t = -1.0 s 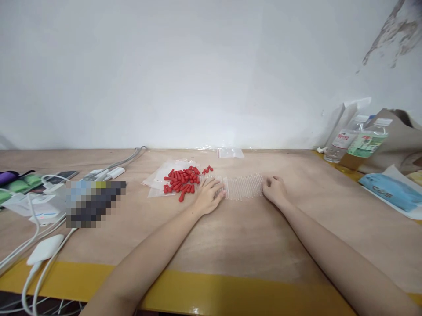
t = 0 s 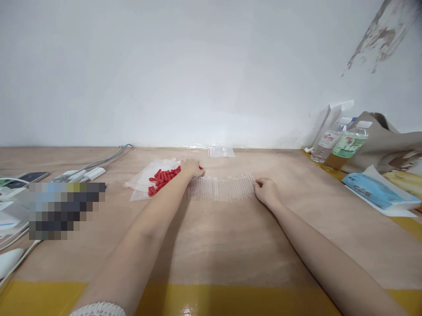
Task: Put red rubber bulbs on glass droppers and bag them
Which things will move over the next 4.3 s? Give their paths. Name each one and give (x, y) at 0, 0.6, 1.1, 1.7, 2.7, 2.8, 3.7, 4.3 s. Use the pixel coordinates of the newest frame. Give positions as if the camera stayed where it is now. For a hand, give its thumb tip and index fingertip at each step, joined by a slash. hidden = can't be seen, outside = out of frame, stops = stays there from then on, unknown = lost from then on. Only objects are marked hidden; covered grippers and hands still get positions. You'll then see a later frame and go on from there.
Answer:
red rubber bulb: (201, 168) (202, 159) (203, 188) (210, 192) (212, 197) (212, 198) (211, 203) (257, 169)
clear glass dropper tube: hidden (254, 183) (258, 177) (222, 192) (220, 198) (220, 199) (221, 202) (263, 176)
left hand: (204, 171)/(198, 168) (206, 162)/(207, 157) (206, 189)/(209, 185) (213, 193)/(214, 190) (214, 199)/(216, 200) (214, 199)/(216, 201) (217, 204)/(217, 204) (178, 186)/(170, 186)
right hand: (256, 183)/(254, 183) (257, 182)/(256, 186) (259, 178)/(259, 179) (226, 196)/(221, 193) (226, 201)/(221, 200) (226, 200)/(221, 200) (223, 201)/(223, 206) (264, 176)/(261, 175)

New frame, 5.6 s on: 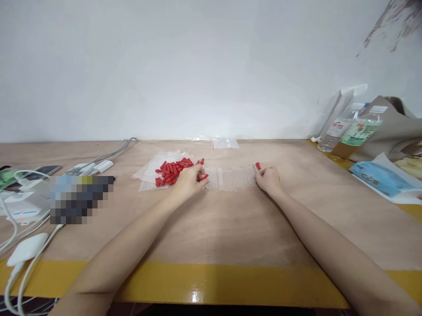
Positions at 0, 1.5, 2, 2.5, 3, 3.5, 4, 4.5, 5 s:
red rubber bulb: (204, 177) (220, 188) (221, 191) (222, 191) (221, 192) (222, 193) (219, 189) (249, 160) (255, 166)
clear glass dropper tube: (256, 176) (228, 187) (228, 189) (229, 189) (228, 192) (229, 194) (230, 191) (257, 168) (259, 173)
left hand: (208, 181)/(204, 177) (220, 189)/(223, 187) (222, 193)/(225, 191) (221, 191)/(224, 193) (223, 195)/(225, 193) (225, 196)/(227, 193) (222, 193)/(222, 189) (216, 188)/(214, 178) (198, 174)/(193, 174)
right hand: (258, 171)/(258, 177) (236, 188)/(229, 186) (238, 190)/(230, 188) (238, 190)/(229, 189) (235, 193)/(232, 194) (230, 193)/(230, 195) (231, 191)/(230, 192) (255, 170)/(255, 170) (258, 171)/(260, 172)

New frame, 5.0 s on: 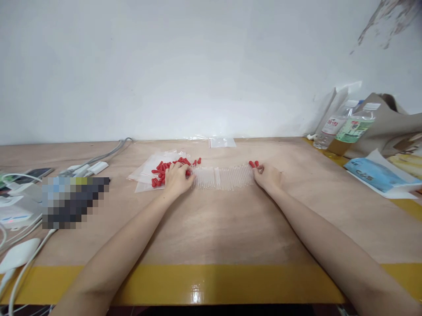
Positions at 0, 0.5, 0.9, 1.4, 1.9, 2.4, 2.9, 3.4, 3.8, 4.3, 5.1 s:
red rubber bulb: hidden (182, 175) (186, 171) (203, 170) (212, 197) (214, 184) (216, 186) (215, 188) (216, 191) (214, 190) (217, 193)
clear glass dropper tube: hidden (250, 176) (247, 171) (223, 192) (227, 194) (226, 186) (225, 186) (224, 189) (224, 190) (224, 189) (225, 194)
left hand: (195, 174)/(190, 174) (185, 175)/(184, 176) (191, 173)/(186, 173) (199, 174)/(197, 174) (218, 199)/(215, 197) (216, 188)/(216, 183) (217, 188)/(219, 186) (217, 189)/(219, 189) (219, 193)/(220, 193) (220, 193)/(220, 188) (220, 196)/(223, 195)
right hand: (255, 169)/(257, 171) (253, 171)/(254, 174) (248, 171)/(248, 175) (229, 197)/(231, 194) (229, 198)/(227, 194) (233, 188)/(230, 189) (231, 190)/(224, 186) (228, 191)/(223, 190) (230, 188)/(223, 189) (228, 190)/(225, 188) (226, 194)/(228, 196)

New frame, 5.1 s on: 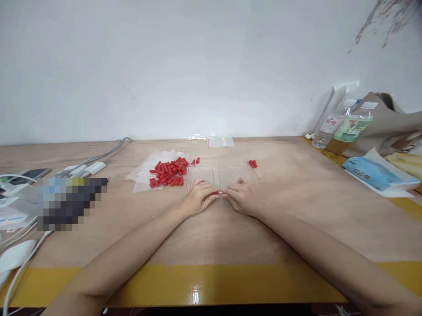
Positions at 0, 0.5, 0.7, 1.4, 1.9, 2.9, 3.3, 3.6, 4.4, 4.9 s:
red rubber bulb: (215, 193) (215, 191) (215, 188) (248, 162) stops
red rubber bulb: (198, 161) (198, 161) (198, 161) (198, 161) (198, 161) (200, 158) (205, 174) (205, 187) (204, 189) (207, 194)
clear glass dropper tube: (223, 194) (222, 193) (226, 188) (255, 167) (252, 176) stops
clear glass dropper tube: hidden hidden hidden hidden hidden (245, 173) (238, 170) (220, 184) (216, 190) (220, 194)
left hand: (218, 196)/(221, 195) (219, 194)/(220, 193) (218, 194)/(217, 186) (207, 187)/(206, 180) (208, 188)/(207, 182) (201, 159)/(195, 157) (204, 175)/(203, 172) (207, 189)/(208, 185) (210, 190)/(211, 188) (213, 196)/(214, 196)
right hand: (225, 194)/(226, 196) (223, 193)/(224, 195) (228, 190)/(224, 190) (255, 166)/(252, 167) (252, 173)/(248, 177) (250, 173)/(249, 178) (241, 173)/(240, 173) (229, 188)/(222, 185) (224, 195)/(221, 194) (227, 193)/(222, 194)

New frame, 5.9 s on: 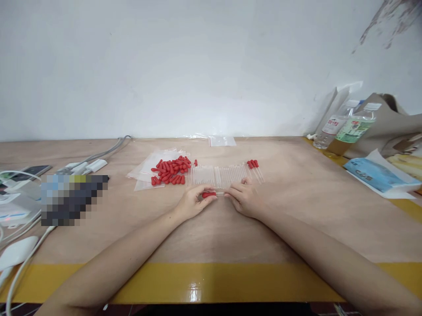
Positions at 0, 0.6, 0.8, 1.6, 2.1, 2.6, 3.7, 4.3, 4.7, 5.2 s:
red rubber bulb: (209, 195) (210, 198) (210, 194) (252, 163) stops
red rubber bulb: (196, 162) (196, 162) (196, 162) (196, 162) (196, 162) hidden (209, 184) (211, 187) (213, 191) (211, 192)
clear glass dropper tube: (220, 191) (219, 196) (222, 195) (257, 171) hidden hidden (257, 174) stops
clear glass dropper tube: hidden hidden hidden hidden hidden (246, 172) (219, 185) (220, 188) stops
left hand: (215, 198)/(216, 189) (218, 201)/(220, 191) (216, 197)/(217, 186) (201, 187)/(201, 180) (200, 175)/(197, 170) (199, 161)/(192, 157) (210, 187)/(214, 183) (212, 190)/(215, 187) (214, 194)/(217, 191) (215, 194)/(217, 190)
right hand: (227, 193)/(226, 194) (224, 197)/(218, 197) (223, 195)/(223, 199) (256, 170)/(254, 171) (250, 173)/(251, 178) (249, 173)/(249, 177) (229, 188)/(220, 185) (226, 191)/(221, 190) (231, 189)/(223, 190) (225, 191)/(222, 193)

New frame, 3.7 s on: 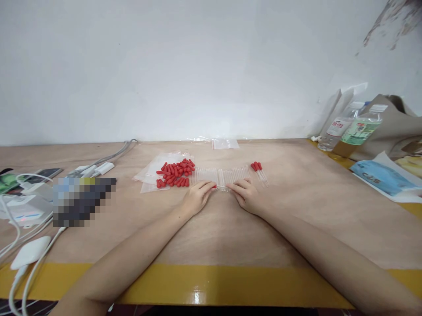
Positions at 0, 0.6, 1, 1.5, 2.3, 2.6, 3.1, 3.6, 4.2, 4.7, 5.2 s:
red rubber bulb: (214, 186) (216, 190) (217, 193) (216, 194) (217, 193) (217, 197) (217, 195) (256, 162) (250, 167) (252, 166) hidden
clear glass dropper tube: (224, 187) (224, 191) (225, 193) (224, 193) (224, 193) (225, 195) (224, 195) (263, 166) (256, 174) hidden hidden
left hand: (214, 189)/(218, 185) (216, 193)/(219, 189) (218, 196)/(221, 194) (219, 197)/(221, 192) (219, 196)/(221, 192) (220, 198)/(222, 196) (221, 198)/(224, 196) (213, 194)/(214, 183) (212, 194)/(214, 184) (192, 171)/(191, 169) (194, 159)/(190, 161)
right hand: (233, 190)/(224, 187) (230, 194)/(225, 192) (235, 191)/(227, 193) (229, 194)/(226, 195) (232, 195)/(224, 193) (231, 197)/(223, 196) (227, 197)/(219, 197) (263, 167)/(262, 166) (259, 171)/(260, 171) (252, 172)/(254, 176) (246, 173)/(248, 174)

